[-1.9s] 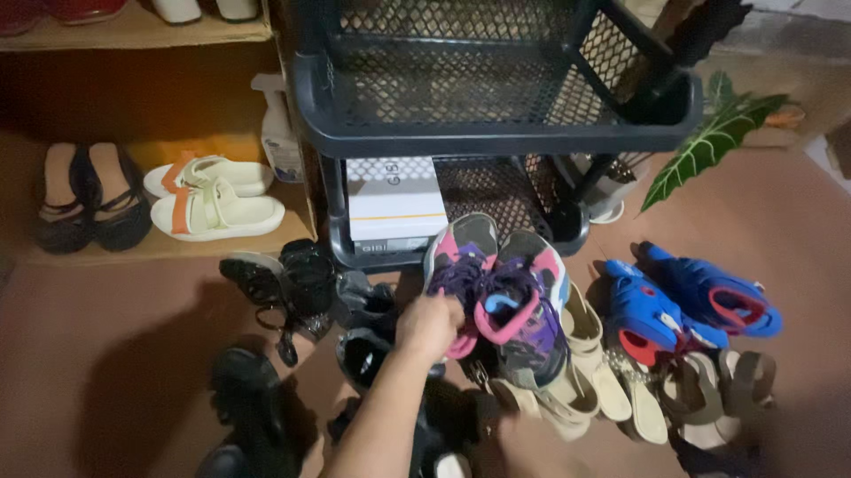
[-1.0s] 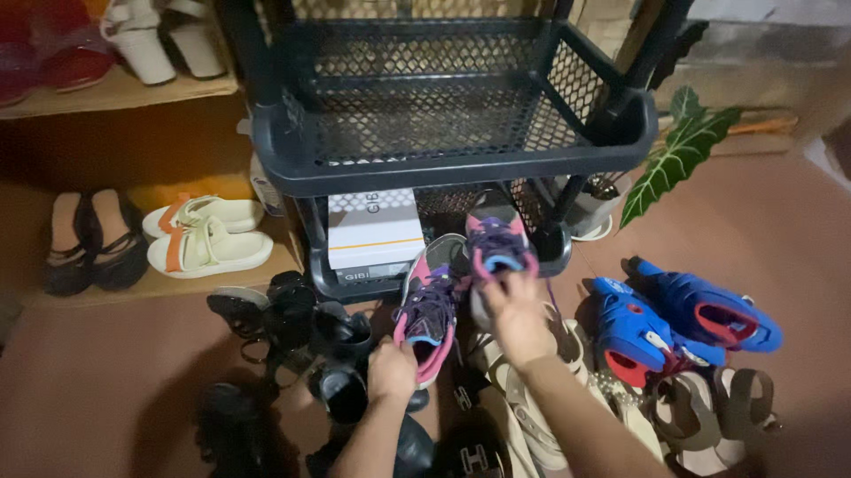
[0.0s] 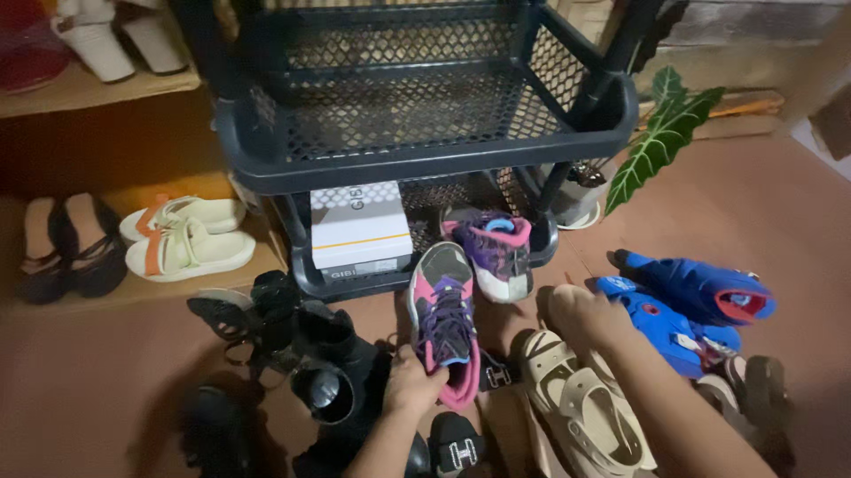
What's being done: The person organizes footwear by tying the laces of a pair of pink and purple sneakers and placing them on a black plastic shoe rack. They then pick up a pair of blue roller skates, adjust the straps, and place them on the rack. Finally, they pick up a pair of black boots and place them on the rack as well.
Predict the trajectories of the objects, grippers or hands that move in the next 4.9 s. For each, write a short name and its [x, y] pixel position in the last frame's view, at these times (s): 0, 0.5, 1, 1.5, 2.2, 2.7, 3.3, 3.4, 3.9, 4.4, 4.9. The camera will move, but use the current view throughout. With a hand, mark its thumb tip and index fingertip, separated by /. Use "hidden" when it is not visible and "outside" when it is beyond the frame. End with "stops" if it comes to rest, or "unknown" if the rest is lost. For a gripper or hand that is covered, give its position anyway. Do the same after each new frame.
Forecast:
pink and purple sneaker (left shoe): [444, 321] [436, 327] [437, 326] [437, 335] [423, 366] [440, 349] [444, 376] [448, 371] [446, 330] [433, 319] [433, 313]
pink and purple sneaker (right shoe): [492, 248] [484, 258] [488, 283] stops
left hand: [444, 370]/[409, 349] [437, 372]/[410, 337] [414, 343]/[413, 343] [395, 294]/[407, 298] [421, 263]/[434, 272] [383, 248]/[400, 250] [462, 276]/[464, 263] [459, 277]/[463, 251] [446, 367]/[428, 341] [428, 362]/[404, 341] [435, 366]/[434, 363]
right hand: [571, 338]/[565, 305] [518, 316]/[516, 303] [479, 367]/[481, 342] [477, 319]/[467, 303] [505, 283]/[499, 282] [519, 249]/[516, 239] [453, 293]/[455, 271] [460, 291]/[462, 276] [471, 361]/[486, 356] [465, 353]/[466, 322] [460, 359]/[464, 347]

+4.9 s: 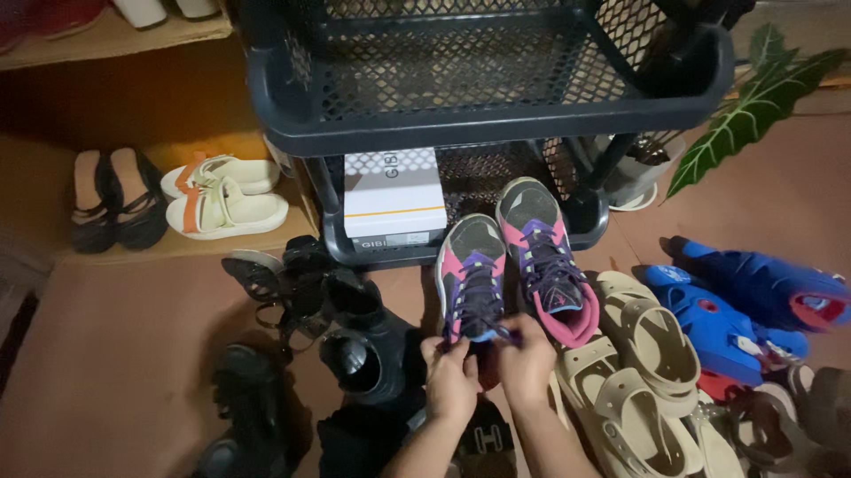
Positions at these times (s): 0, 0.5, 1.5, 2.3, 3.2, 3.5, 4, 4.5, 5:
pink and purple sneaker (left shoe): [472, 287] [475, 296] [479, 279] [478, 304] [475, 295] [477, 289] [479, 297] [479, 300] [479, 306]
left hand: [471, 343]/[470, 339] [463, 349]/[466, 344] [477, 275]/[487, 280] [467, 302]/[458, 295] [483, 304]/[473, 302] [480, 310]/[469, 311] [482, 305]/[469, 301] [475, 290]/[484, 298] [432, 293]/[435, 296]
right hand: [498, 338]/[504, 326] [541, 326]/[535, 322] [467, 319]/[474, 303] [508, 316]/[508, 288] [494, 315]/[497, 292] [488, 322]/[498, 312] [502, 322]/[498, 310] [499, 317]/[495, 310] [526, 328]/[534, 325]

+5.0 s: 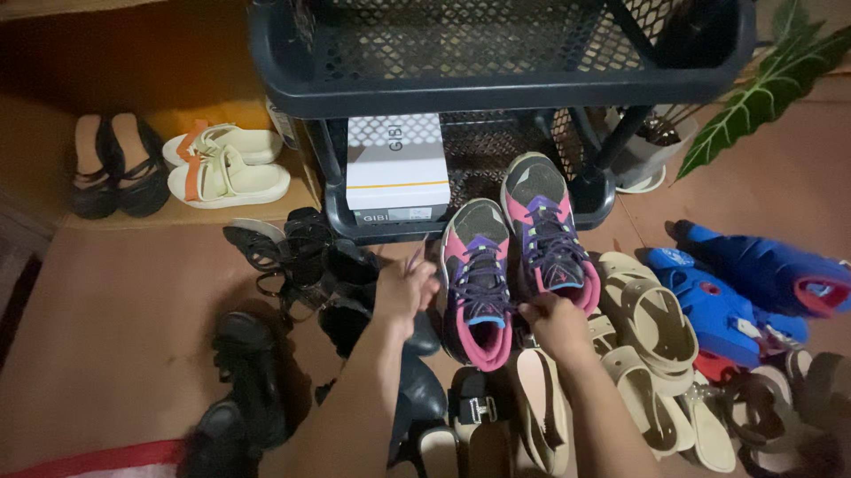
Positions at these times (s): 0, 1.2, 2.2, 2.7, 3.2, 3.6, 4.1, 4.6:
left hand: [430, 267]/[433, 271] [459, 294]/[452, 291] [485, 302]/[478, 297] [479, 291]/[479, 271] [463, 290]/[481, 274] [460, 293]/[466, 292] [455, 303]/[448, 277] [478, 322]/[473, 307]
right hand: [522, 305]/[530, 302] [513, 315]/[511, 307] [493, 280]/[489, 273] [493, 299]/[503, 280] [497, 289]/[496, 287] [513, 297]/[512, 296] [511, 318]/[509, 288] [498, 328]/[494, 304]

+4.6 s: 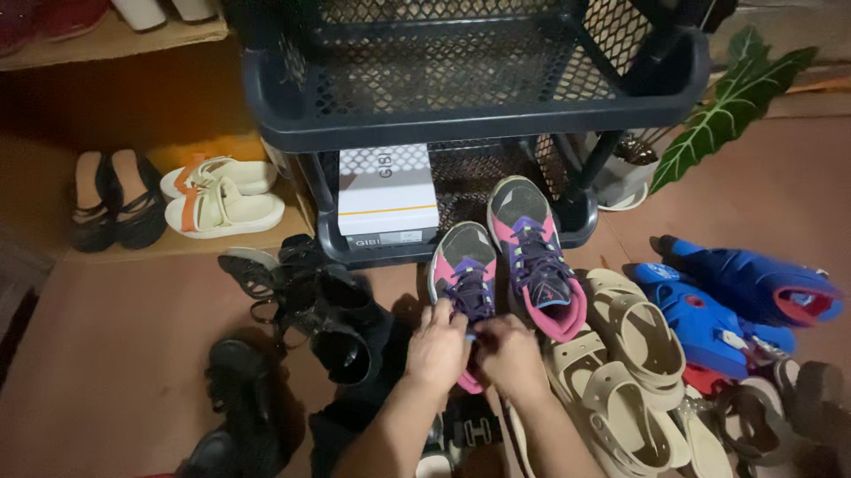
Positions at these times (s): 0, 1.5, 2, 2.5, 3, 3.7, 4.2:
pink and purple sneaker (left shoe): [464, 289] [347, 301] stops
pink and purple sneaker (right shoe): [535, 256] [421, 302] [446, 296] [443, 303] [444, 300] [444, 312] [445, 309]
left hand: [466, 340]/[461, 325] [342, 351]/[314, 332] [407, 307]/[401, 285] [434, 328]/[424, 314] [403, 282]/[412, 283] [404, 301]/[409, 305] [436, 328]/[426, 327]
right hand: [486, 346]/[481, 322] [468, 345]/[471, 350] [491, 331]/[499, 313] [491, 307]/[486, 297] [542, 276]/[532, 277] [477, 310]/[471, 301] [474, 310]/[473, 294]

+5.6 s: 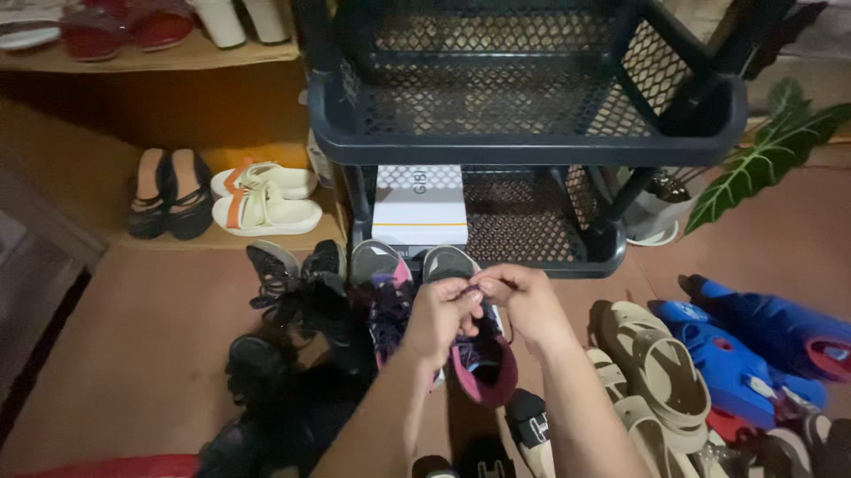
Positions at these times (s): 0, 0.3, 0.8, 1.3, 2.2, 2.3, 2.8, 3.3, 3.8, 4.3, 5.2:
left hand: [480, 291]/[486, 289] [470, 281]/[477, 273] [493, 308]/[491, 304] [491, 285]/[489, 303] [465, 338]/[467, 337] [466, 336]/[465, 335] [479, 325]/[486, 325] [478, 335]/[482, 325] [497, 347]/[501, 335] [491, 342]/[482, 323] [464, 341]/[464, 314]
right hand: [485, 280]/[475, 277] [486, 289]/[477, 279] [521, 279]/[520, 273] [500, 291]/[496, 288] [510, 351]/[511, 335] [516, 345]/[518, 335] [500, 312]/[501, 327] [509, 297]/[504, 317] [497, 308]/[496, 316] [491, 316]/[492, 317] [513, 360]/[502, 336]

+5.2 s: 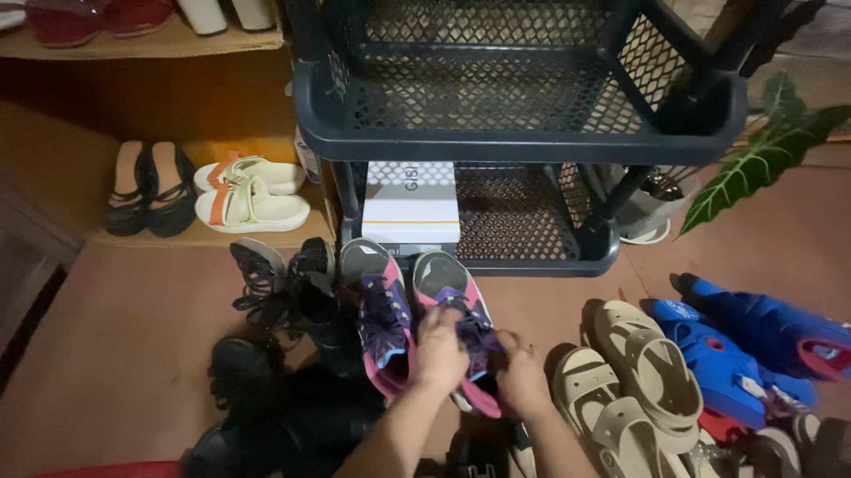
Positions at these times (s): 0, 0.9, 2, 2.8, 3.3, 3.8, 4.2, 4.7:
pink and purple sneaker (right shoe): [457, 329] [481, 328] [472, 323] [476, 320] [475, 310] [482, 311] [482, 305] [486, 327]
left hand: [454, 343]/[453, 316] [470, 327]/[470, 312] [461, 322]/[443, 310] [469, 378]/[443, 340] [462, 370]/[442, 337] [462, 349]/[459, 327] [470, 347]/[473, 330] [480, 351]/[480, 344]
right hand: [503, 362]/[492, 338] [502, 322]/[497, 312] [491, 329]/[503, 322] [490, 372]/[498, 346] [490, 367]/[492, 357] [496, 364]/[515, 361] [503, 360]/[510, 329] [506, 343]/[510, 334]

